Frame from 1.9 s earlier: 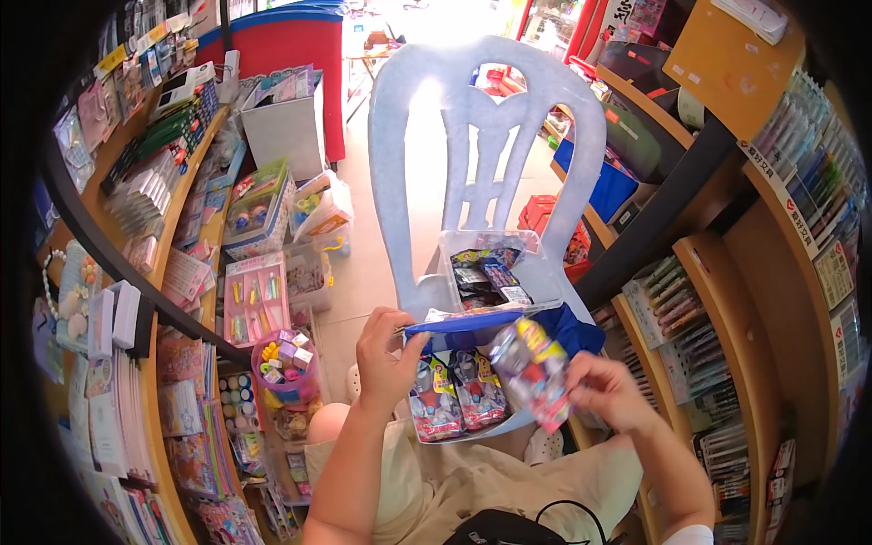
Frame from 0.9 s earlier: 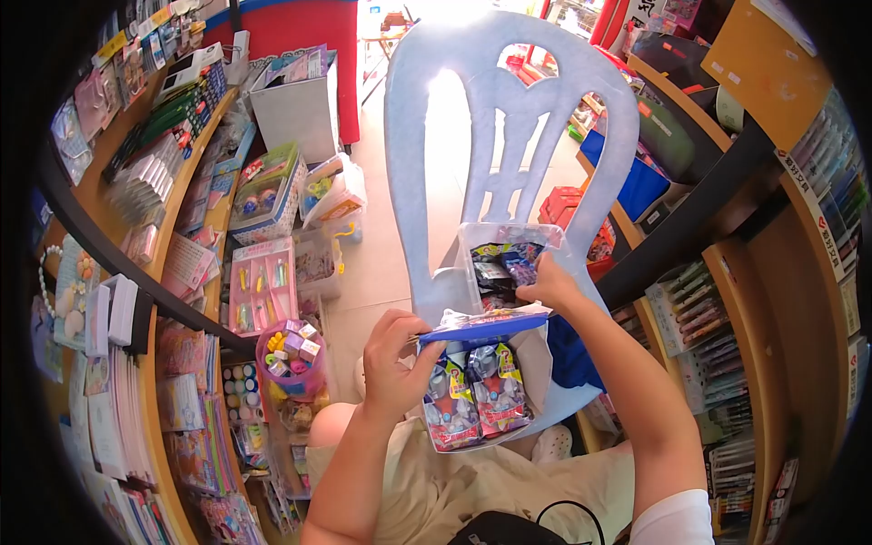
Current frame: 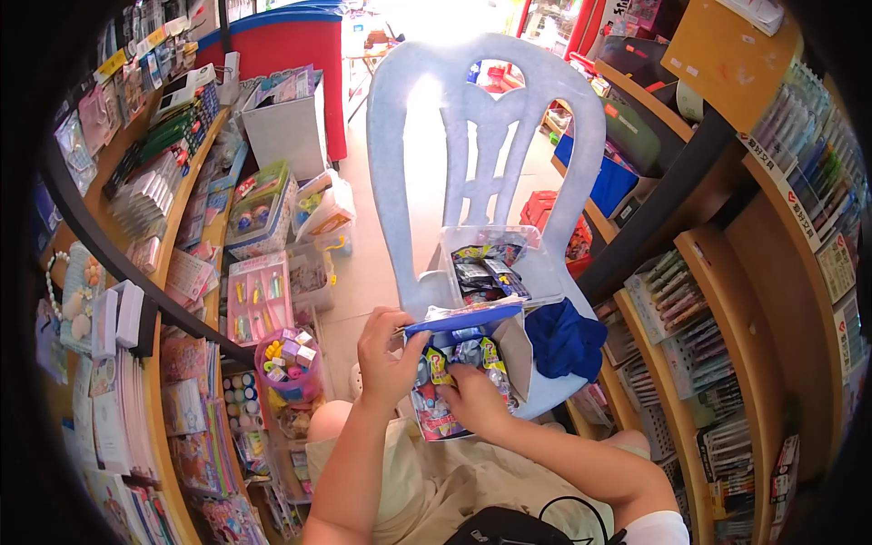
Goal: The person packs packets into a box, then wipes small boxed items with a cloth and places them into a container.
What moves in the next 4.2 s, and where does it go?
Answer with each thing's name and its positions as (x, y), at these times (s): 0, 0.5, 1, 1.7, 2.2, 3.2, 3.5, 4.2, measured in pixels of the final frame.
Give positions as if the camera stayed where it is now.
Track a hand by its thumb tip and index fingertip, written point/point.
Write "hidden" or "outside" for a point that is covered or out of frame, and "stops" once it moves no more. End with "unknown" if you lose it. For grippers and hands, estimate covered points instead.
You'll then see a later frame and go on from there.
foil card packet: (490, 367) (490, 367) (483, 370) (475, 374) (482, 381) (494, 373) (489, 352) (491, 344)
foil card packet: (437, 391) (440, 391) (449, 379) (435, 370) stops
left hand: (421, 330)/(411, 324) (422, 332)/(410, 324) (420, 331)/(409, 325) (440, 366)/(412, 316) (444, 366)/(421, 320) unknown
right hand: (442, 392)/(449, 377) (424, 392)/(443, 346) (440, 395)/(444, 345) (458, 386)/(480, 338) (466, 390)/(500, 359) (479, 392)/(504, 355) (476, 364)/(491, 324) (527, 317)/(540, 295)

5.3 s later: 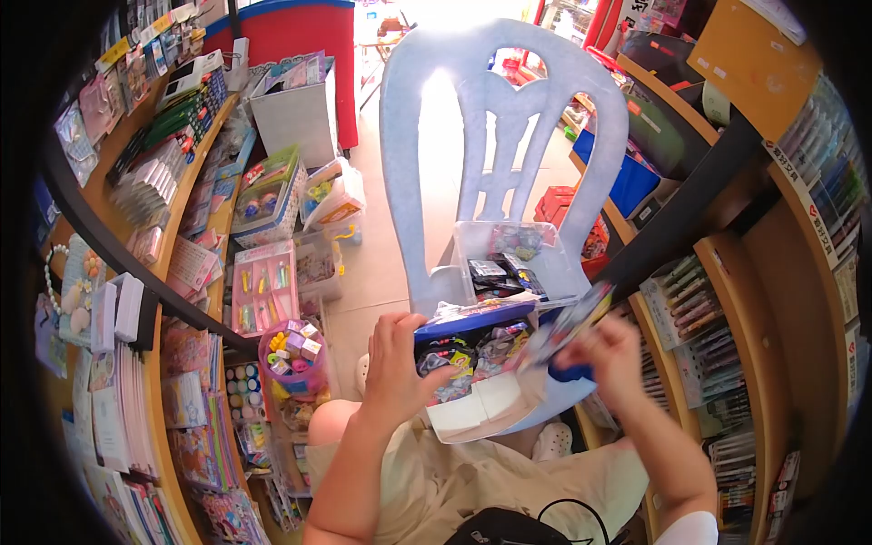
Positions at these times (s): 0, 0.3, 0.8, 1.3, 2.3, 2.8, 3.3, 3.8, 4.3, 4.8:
foil card packet: (561, 331) (454, 386) (455, 380) (455, 380) hidden hidden hidden hidden hidden hidden
foil card packet: hidden hidden hidden (548, 254) (457, 400) (461, 395) (461, 395) (461, 395) hidden hidden
foil card packet: hidden hidden hidden hidden hidden hidden (492, 276) (567, 238) (466, 387) (464, 394)
left hand: (450, 370)/(423, 320) (451, 381)/(424, 320) (450, 383)/(428, 314) (449, 382)/(428, 314) (447, 379)/(424, 311) (455, 392)/(436, 322) (454, 386)/(449, 332) (452, 386)/(448, 334) (455, 384)/(451, 336) (460, 406)/(453, 337)
right hand: (576, 328)/(566, 329) (468, 385)/(478, 391) (542, 263)/(548, 262) (556, 263)/(552, 244) (475, 394)/(469, 384) (539, 263)/(542, 255) (498, 279)/(505, 267) (588, 249)/(581, 249) (509, 415)/(492, 404) (463, 398)/(469, 371)

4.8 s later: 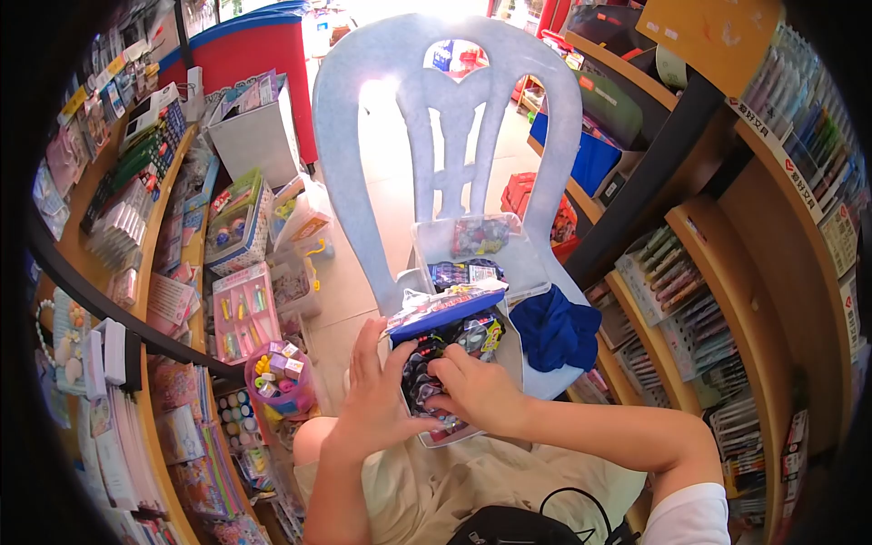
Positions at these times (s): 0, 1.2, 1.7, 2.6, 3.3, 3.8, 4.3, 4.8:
foil card packet: hidden (505, 252) (452, 384) (466, 388) (463, 390) (440, 407) stops
right hand: (436, 402)/(436, 375) (517, 237)/(518, 217) (470, 446)/(462, 439) (467, 405)/(492, 369) (450, 394)/(482, 366) (456, 408)/(466, 383) (484, 339)/(494, 328) (474, 288)/(478, 261)

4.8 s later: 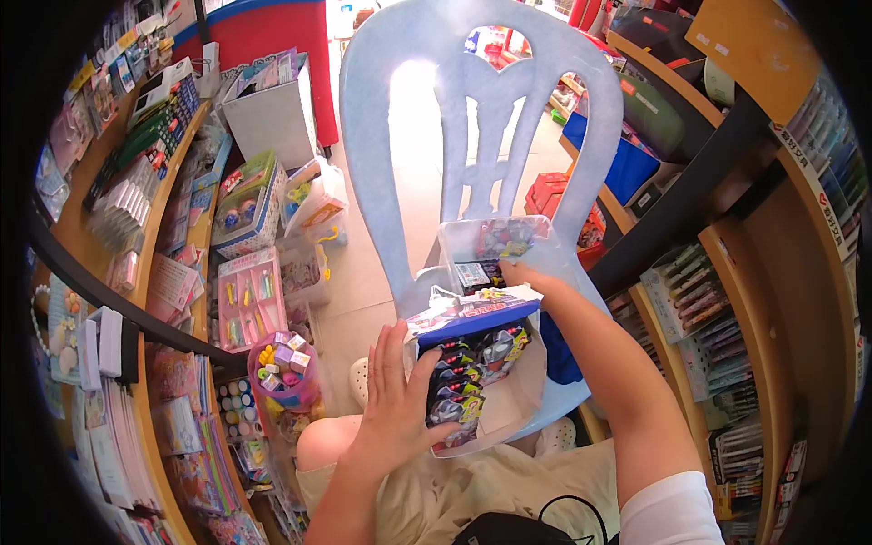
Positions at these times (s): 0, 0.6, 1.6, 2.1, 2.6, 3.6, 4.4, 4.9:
foil card packet: (481, 277) (508, 244) (451, 427) (458, 421) stops
foil card packet: hidden hidden hidden hidden (479, 285) (594, 347) (506, 379) (508, 372)
right hand: (495, 291)/(501, 262) (527, 250)/(529, 251) (455, 434)/(458, 421) (536, 264)/(539, 259) (493, 296)/(491, 280) (605, 385)/(595, 326) (516, 364)/(504, 338) (528, 286)/(521, 261)

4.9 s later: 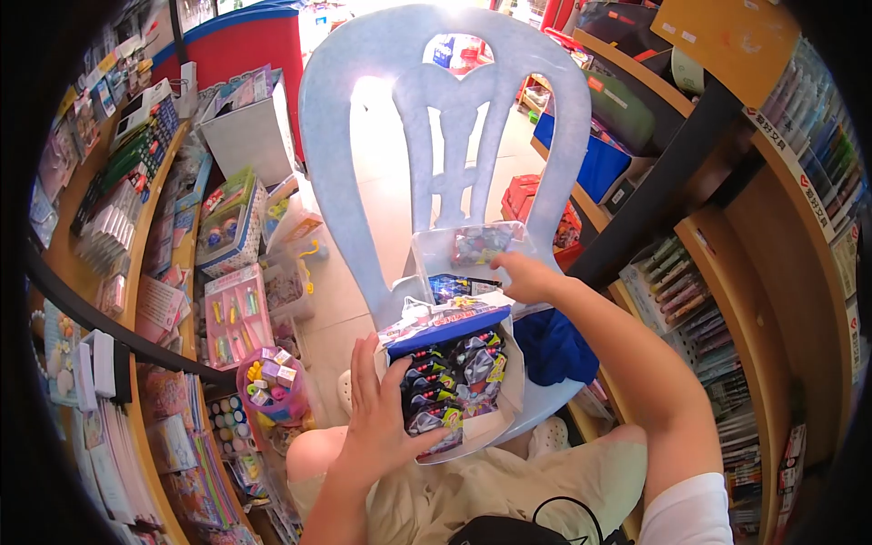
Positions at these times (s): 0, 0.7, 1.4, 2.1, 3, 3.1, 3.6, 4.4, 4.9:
cardboard display box with blue flap: (452, 379) (454, 381) (457, 385) (452, 373) (450, 364) (450, 364) (454, 380) (451, 396) (461, 396)
foil card packet: (461, 287) (496, 252) (480, 366) (486, 386) (486, 386) (486, 386) (486, 386) hidden hidden
foil card packet: (481, 245) (481, 245) (481, 245) (481, 245) (489, 248) (489, 247) (574, 215) (483, 404) (490, 384)
left hand: (442, 429)/(404, 358) (441, 429)/(404, 358) (445, 429)/(408, 360) (439, 430)/(402, 361) (439, 429)/(400, 361) (440, 431)/(402, 361) (439, 431)/(401, 363) (442, 434)/(403, 375) (448, 445)/(441, 430)
right hand: (502, 291)/(495, 266) (510, 275)/(505, 261) (472, 413)/(483, 398) (485, 305)/(483, 301) (504, 198)/(494, 239) (505, 198)/(495, 237) (612, 221)/(613, 211) (495, 419)/(512, 351) (491, 413)/(515, 355)

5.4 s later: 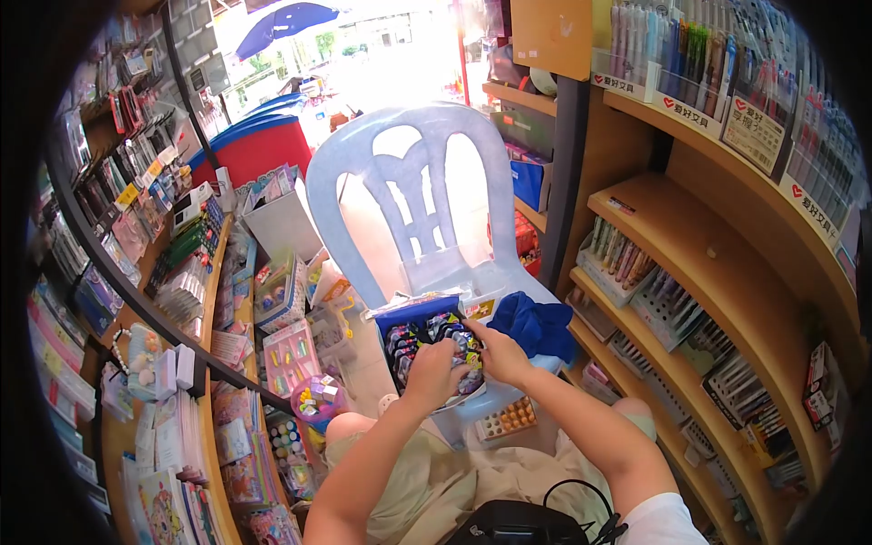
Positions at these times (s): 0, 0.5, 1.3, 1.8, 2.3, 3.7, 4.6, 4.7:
cardboard display box with blue flap: (429, 354) (431, 352) (428, 351) (458, 392) (541, 408) outside outside outside
left hand: (467, 370)/(457, 351) (452, 378)/(442, 327) (421, 395)/(392, 372) (445, 445)/(422, 415) (508, 468)/(486, 422) (664, 508)/(659, 496) (633, 468)/(626, 452) (625, 462)/(617, 449)
right hand: (476, 349)/(467, 318) (458, 375)/(483, 332) (459, 381)/(478, 354) (506, 416)/(512, 397) (592, 451)/(579, 422) outside outside outside

